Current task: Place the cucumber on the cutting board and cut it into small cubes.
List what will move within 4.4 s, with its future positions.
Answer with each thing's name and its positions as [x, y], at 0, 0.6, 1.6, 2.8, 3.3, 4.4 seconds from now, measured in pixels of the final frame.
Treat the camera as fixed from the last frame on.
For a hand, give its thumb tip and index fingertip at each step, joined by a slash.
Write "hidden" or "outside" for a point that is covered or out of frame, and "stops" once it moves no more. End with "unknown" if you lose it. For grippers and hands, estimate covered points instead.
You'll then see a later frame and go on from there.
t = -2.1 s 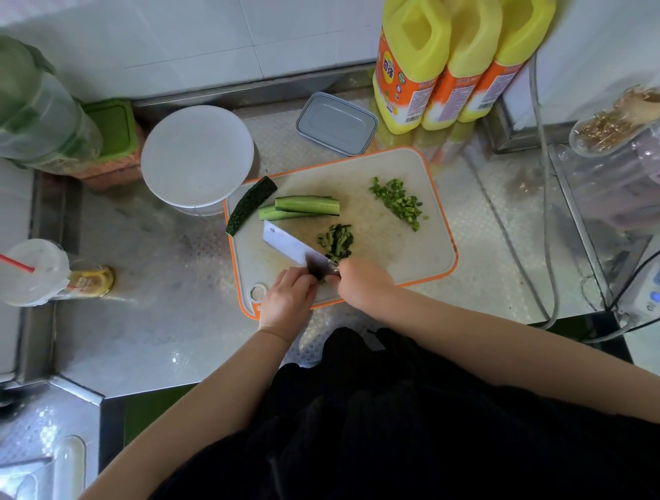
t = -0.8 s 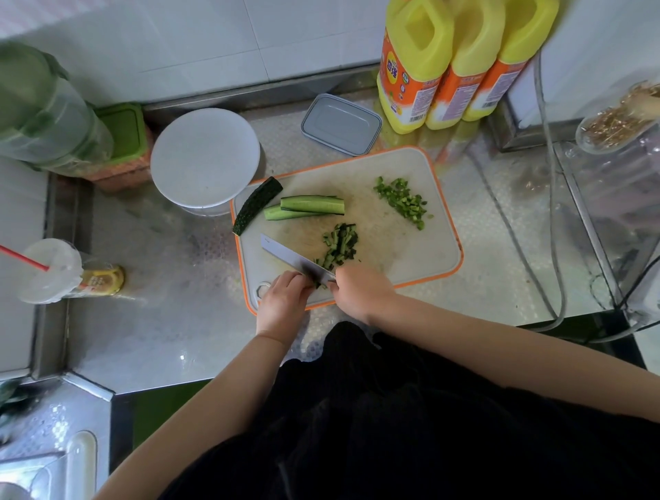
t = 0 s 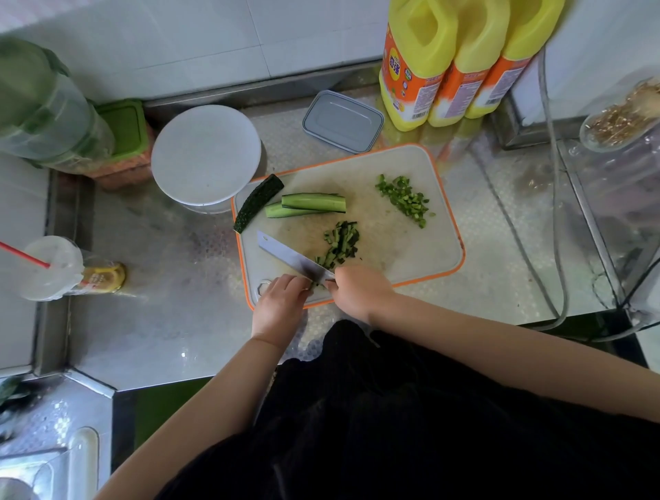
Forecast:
steel cleaver with black handle: [297, 259] [300, 252] [348, 216] [312, 281] [358, 245] [380, 231]
tapered pale cucumber slice: [289, 211] [289, 211] [289, 211] [289, 211] [289, 211] [310, 216]
pile of dark diced cucumber: [340, 242] [340, 242] [340, 242] [345, 247] [363, 228] hidden
left hand: [305, 289]/[304, 290] [303, 290]/[303, 291] [319, 281]/[337, 252] [245, 251]/[244, 232] [280, 237]/[276, 219] [300, 220]/[294, 201]
right hand: [328, 278]/[340, 283] [328, 272]/[342, 278] [353, 251]/[361, 266] [333, 279]/[360, 296] [383, 258]/[392, 282] [400, 244]/[416, 269]

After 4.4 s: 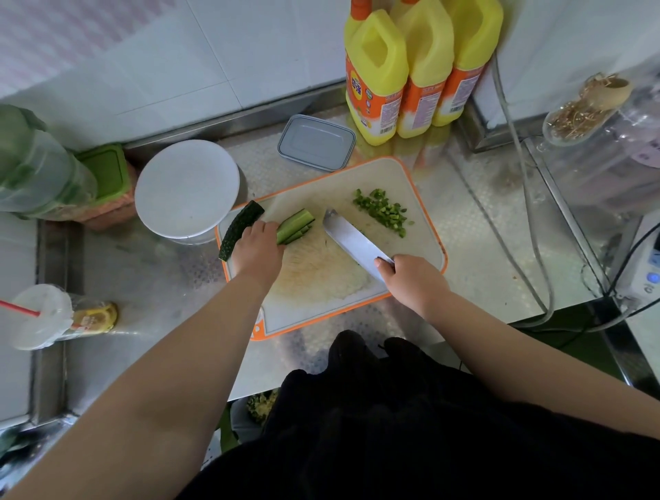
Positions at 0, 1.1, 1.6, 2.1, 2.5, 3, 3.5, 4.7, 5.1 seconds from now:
steel cleaver with black handle: [359, 245] [384, 265] [393, 252] [379, 222] [363, 218] [364, 222] [362, 223] [362, 224] [337, 238]
cucumber section sliced lengthwise: [289, 227] [289, 233] [289, 233] [289, 233] [294, 226] [291, 233] [293, 237] [291, 239] [299, 278]
tapered pale cucumber slice: [292, 237] [266, 253] [266, 253] [266, 253] [298, 235] [295, 239] hidden [291, 227] [279, 236]
left hand: [283, 241]/[275, 224] [356, 257]/[356, 232] [331, 228]/[331, 214] [304, 245]/[323, 216] [287, 239]/[280, 227] [284, 255]/[275, 239] [274, 263]/[278, 246] [284, 245]/[279, 234] [303, 294]/[291, 269]
right hand: [380, 256]/[398, 279] [392, 284]/[414, 274] [416, 289]/[441, 280] [407, 261]/[424, 254] [391, 254]/[406, 247] [393, 258]/[406, 249] [391, 260]/[405, 250] [392, 260]/[406, 250] [373, 271]/[381, 260]

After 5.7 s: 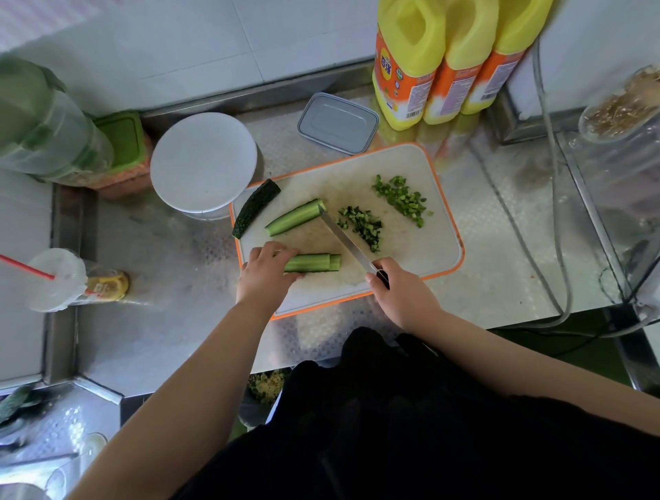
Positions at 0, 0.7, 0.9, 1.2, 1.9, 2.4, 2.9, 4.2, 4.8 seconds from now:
steel cleaver with black handle: [351, 246] [345, 250] [345, 249] [345, 248] [342, 252] [342, 254] [344, 250] [320, 257] [323, 258]
left hand: [299, 271]/[295, 249] [304, 273]/[294, 254] [299, 275]/[295, 255] [299, 273]/[298, 247] [284, 273]/[273, 254] [291, 275]/[289, 255] [304, 270]/[302, 246] [289, 296]/[297, 282] [321, 284]/[318, 275]
right hand: [367, 272]/[371, 264] [363, 284]/[365, 275] [363, 282]/[365, 273] [365, 282]/[367, 275] [348, 289]/[356, 279] [341, 290]/[351, 284] [363, 285]/[365, 279] [357, 265]/[370, 276] [358, 277]/[369, 285]

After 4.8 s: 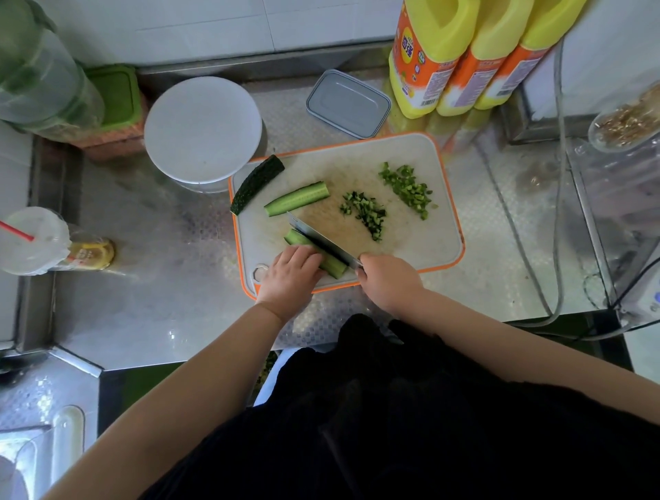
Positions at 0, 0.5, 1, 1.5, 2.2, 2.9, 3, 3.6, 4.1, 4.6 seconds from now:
left hand: [321, 269]/[317, 260] [321, 261]/[317, 262] [322, 263]/[319, 261] [322, 262]/[320, 261] [320, 269]/[315, 265] [323, 259]/[324, 254] stops
right hand: [360, 264]/[370, 273] [358, 270]/[364, 276] [373, 274]/[363, 271] [354, 263]/[366, 271] [354, 265]/[367, 276] [357, 252]/[370, 261] [355, 254]/[366, 264] [362, 260]/[368, 269] [378, 267]/[366, 268] [358, 257]/[372, 270]

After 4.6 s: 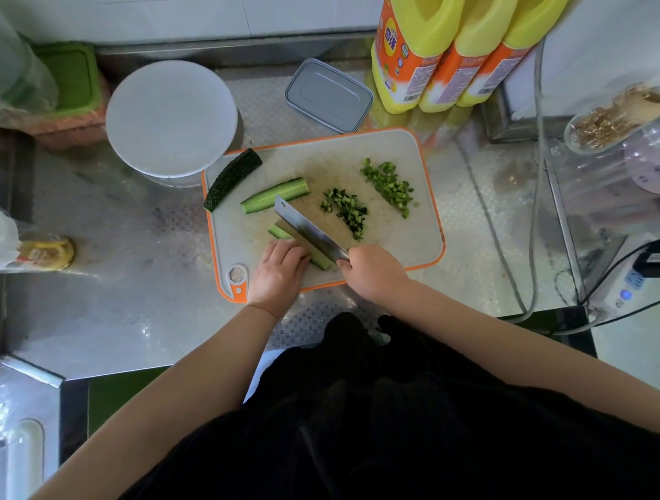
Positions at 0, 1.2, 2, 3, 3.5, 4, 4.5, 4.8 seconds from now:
steel cleaver with black handle: [311, 230] [312, 233] [299, 241] [299, 241] [321, 259] [317, 257] [314, 251] [317, 242]
cucumber section sliced lengthwise: [302, 246] [301, 248] [300, 251] [300, 252] [320, 265] [317, 262] [301, 255] [302, 252]
left hand: [304, 254]/[301, 253] [302, 255]/[300, 254] [297, 257]/[298, 254] [299, 258]/[297, 256] [326, 235]/[311, 238] [338, 231]/[304, 246] [347, 223]/[305, 252] [314, 178]/[314, 181]
right hand: [339, 257]/[353, 270] [338, 259]/[353, 270] [337, 268]/[344, 279] [332, 266]/[341, 277] [346, 274]/[340, 271] [342, 266]/[339, 252] [344, 259]/[341, 234] [340, 253]/[356, 263]

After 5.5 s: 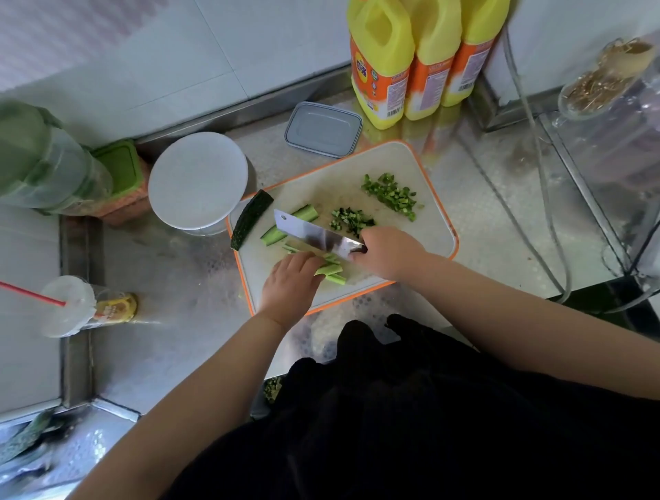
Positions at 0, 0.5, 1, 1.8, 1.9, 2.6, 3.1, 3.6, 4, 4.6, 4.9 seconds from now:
steel cleaver with black handle: [319, 236] [328, 245] [338, 221] [340, 227] [342, 228] [335, 243] [335, 246] [337, 244] [325, 240] [325, 245] [327, 240]
cucumber section sliced lengthwise: [323, 268] [324, 270] [325, 270] [318, 252] [315, 251] [316, 264] [314, 267] [316, 264] [319, 256] stops
left hand: [318, 281]/[318, 266] [317, 287]/[310, 258] [322, 272]/[314, 257] [323, 253]/[304, 248] [319, 252]/[301, 248] [320, 280]/[300, 255] [319, 280]/[300, 260] [315, 267]/[307, 252] [322, 267]/[316, 259] stops
right hand: [351, 248]/[373, 252] [367, 262]/[380, 253] [373, 249]/[387, 248] [371, 251]/[384, 254] [370, 252]/[383, 256] [366, 256]/[380, 263] [367, 258]/[385, 267] [368, 259]/[381, 260] [362, 250]/[376, 261] stops

